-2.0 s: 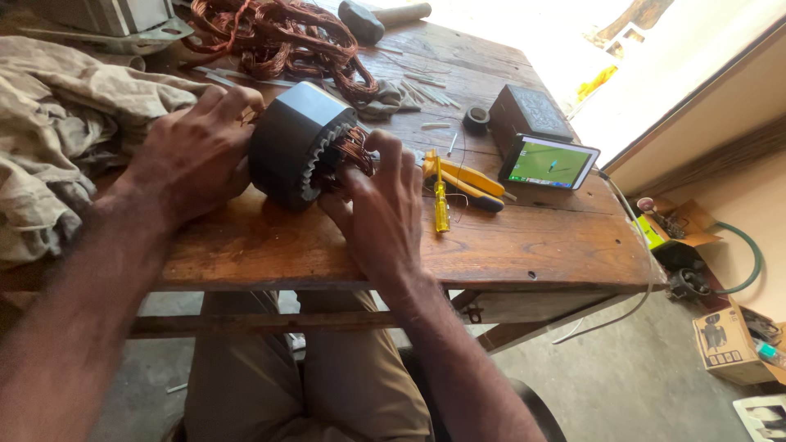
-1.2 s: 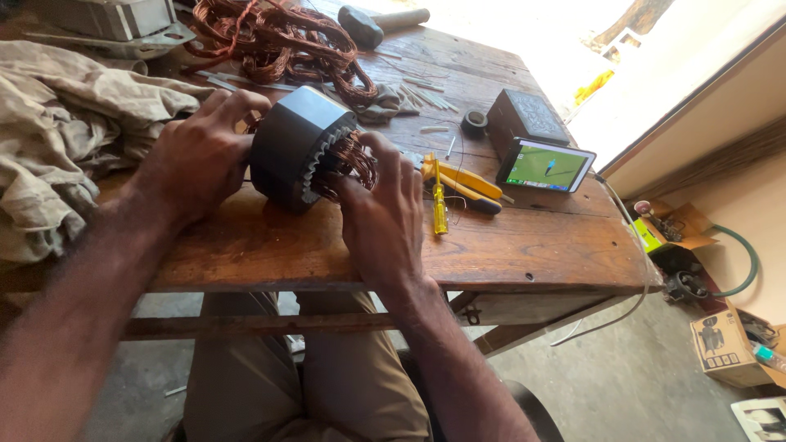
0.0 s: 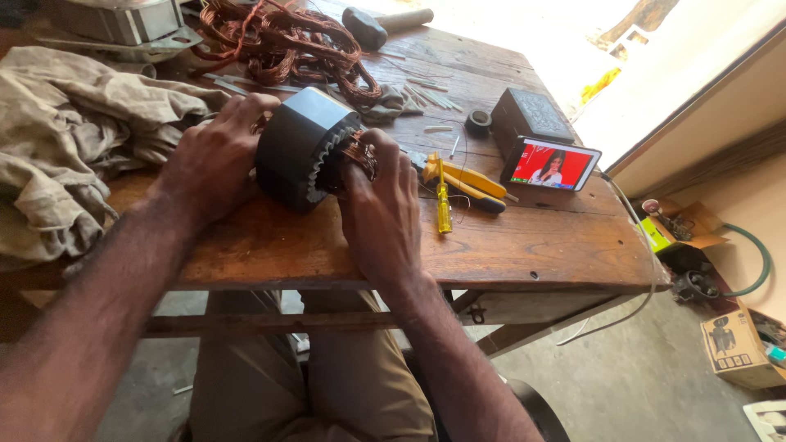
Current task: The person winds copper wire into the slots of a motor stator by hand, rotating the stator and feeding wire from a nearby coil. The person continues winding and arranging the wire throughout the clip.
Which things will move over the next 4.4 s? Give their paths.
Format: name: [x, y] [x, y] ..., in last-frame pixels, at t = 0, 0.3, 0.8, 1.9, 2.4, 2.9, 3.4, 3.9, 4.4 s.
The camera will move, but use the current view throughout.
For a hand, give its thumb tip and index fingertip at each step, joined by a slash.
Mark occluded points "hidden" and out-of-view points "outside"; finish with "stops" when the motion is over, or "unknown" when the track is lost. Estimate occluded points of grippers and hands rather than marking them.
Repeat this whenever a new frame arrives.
left hand: [250, 139]/[280, 130] [276, 161]/[292, 149] [273, 181]/[288, 158] [254, 151]/[262, 148] [249, 163]/[250, 140] [262, 158]/[257, 158] [262, 151]/[261, 142] [256, 143]/[277, 125] [260, 167]/[272, 142]
right hand: [351, 184]/[351, 164] [345, 185]/[344, 160] [322, 186]/[330, 166] [337, 188]/[329, 173] [344, 189]/[345, 179] [344, 185]/[347, 177] [338, 196]/[351, 179] [350, 197]/[358, 176] [352, 191]/[356, 172]

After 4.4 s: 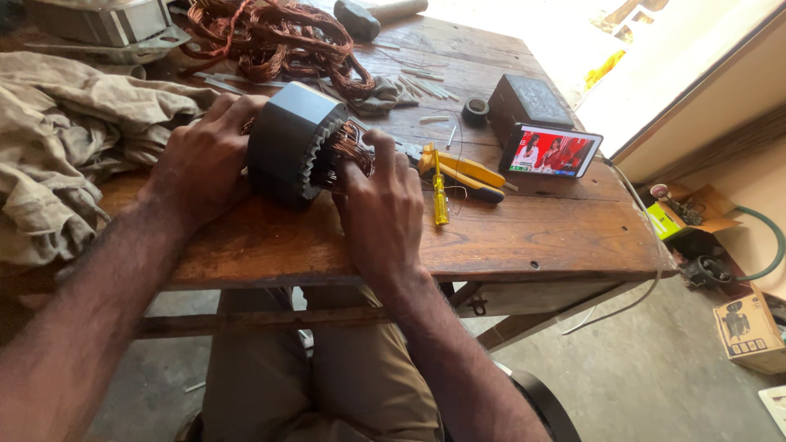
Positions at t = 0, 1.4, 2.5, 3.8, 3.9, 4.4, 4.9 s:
left hand: [256, 165]/[267, 140] [262, 160]/[283, 143] [260, 175]/[284, 140] [261, 169]/[281, 148] [265, 162]/[291, 150] [259, 176]/[289, 155] [247, 170]/[263, 148]
right hand: [349, 186]/[352, 167] [338, 181]/[346, 159] [329, 188]/[330, 157] [330, 178]/[327, 167] [328, 180]/[329, 166] [330, 190]/[347, 168] [323, 196]/[345, 171]

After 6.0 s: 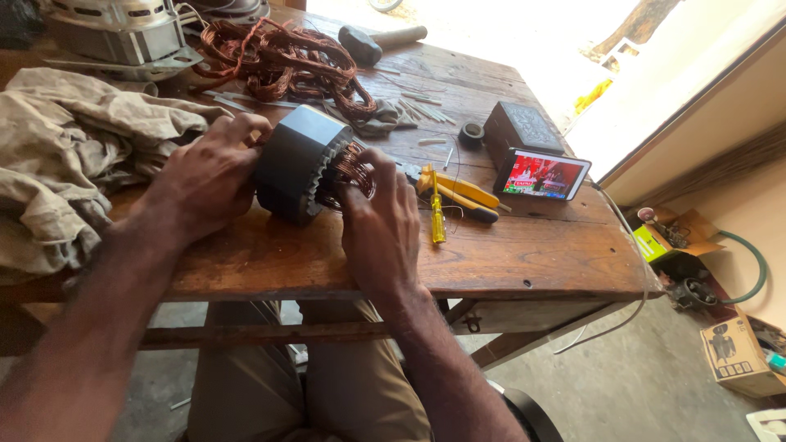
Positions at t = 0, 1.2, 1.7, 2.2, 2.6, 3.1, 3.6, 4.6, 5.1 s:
left hand: [242, 180]/[260, 160] [253, 182]/[278, 158] [257, 154]/[272, 155] [250, 170]/[273, 157] [256, 160]/[277, 153] [260, 174]/[279, 153] [269, 166]/[282, 158] [275, 190]/[299, 167] [272, 187]/[294, 157]
right hand: [348, 194]/[345, 187] [341, 208]/[351, 183] [351, 194]/[352, 191] [342, 209]/[357, 189] [348, 201]/[358, 185] [339, 201]/[356, 184] [338, 196]/[355, 179] [330, 196]/[334, 177] [331, 207]/[338, 177]

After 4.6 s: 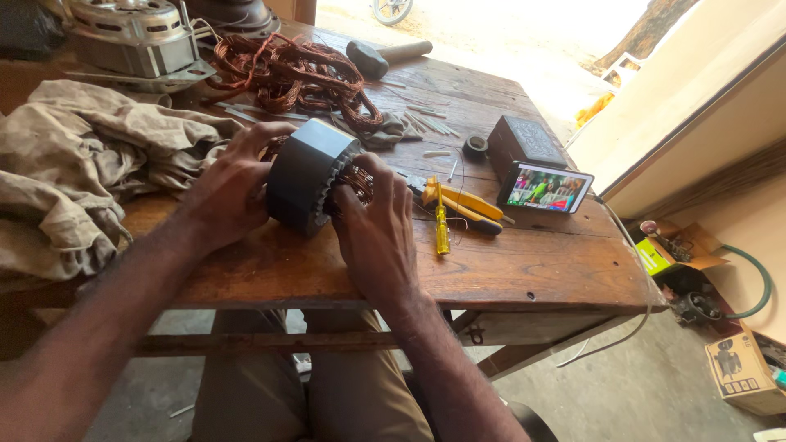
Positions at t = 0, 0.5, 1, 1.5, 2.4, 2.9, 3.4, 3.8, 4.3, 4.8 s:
left hand: [282, 199]/[306, 177] [279, 196]/[301, 168] [266, 197]/[274, 164] [268, 176]/[271, 158] [269, 194]/[260, 162] [253, 176]/[274, 154] [265, 172]/[260, 166] [276, 170]/[264, 160] [278, 171]/[251, 178] [258, 173]/[247, 181]
right hand: [336, 206]/[340, 188] [337, 217]/[344, 187] [333, 214]/[353, 190] [337, 210]/[340, 194] [336, 217]/[356, 198] [329, 214]/[347, 198] [327, 207]/[342, 198] stops

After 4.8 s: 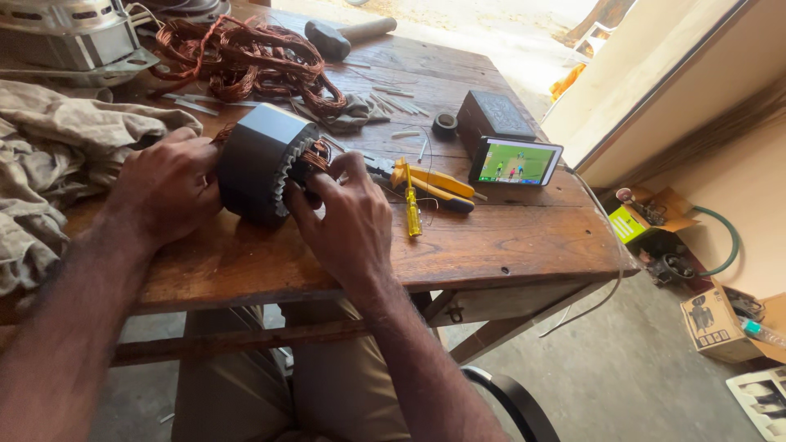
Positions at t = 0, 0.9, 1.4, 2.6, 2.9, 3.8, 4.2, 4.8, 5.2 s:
left hand: [220, 168]/[211, 177] [226, 168]/[218, 173] [238, 164]/[219, 175] [244, 162]/[217, 179] [219, 168]/[214, 175] [216, 177]/[216, 154] [218, 180]/[215, 156] [222, 185]/[217, 162] [222, 180]/[217, 162]
right hand: [291, 192]/[307, 186] [290, 193]/[306, 183] [293, 194]/[307, 185] [292, 195]/[311, 189] [290, 193]/[308, 187] [291, 195]/[311, 181] [292, 203]/[284, 187] [300, 196]/[294, 179] [290, 195]/[314, 182]

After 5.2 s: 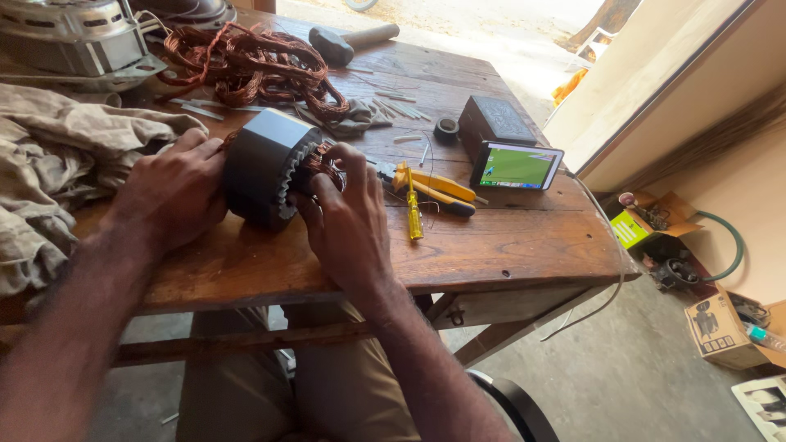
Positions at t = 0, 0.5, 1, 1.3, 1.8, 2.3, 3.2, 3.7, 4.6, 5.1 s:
left hand: [226, 183]/[222, 166] [219, 181]/[217, 167] [217, 184]/[217, 170] [219, 180]/[218, 168] [219, 186]/[218, 162] [220, 190]/[218, 158] [223, 175]/[211, 189] [233, 177]/[228, 176] [238, 178]/[229, 178] [240, 156]/[228, 171]
right hand: [294, 198]/[317, 186] [317, 197]/[305, 183] [295, 198]/[310, 186] [297, 195]/[312, 184] [310, 211]/[308, 185] [316, 208]/[324, 193] [317, 208]/[322, 190] [315, 203]/[313, 184] [321, 215]/[321, 187] [311, 215]/[318, 195]

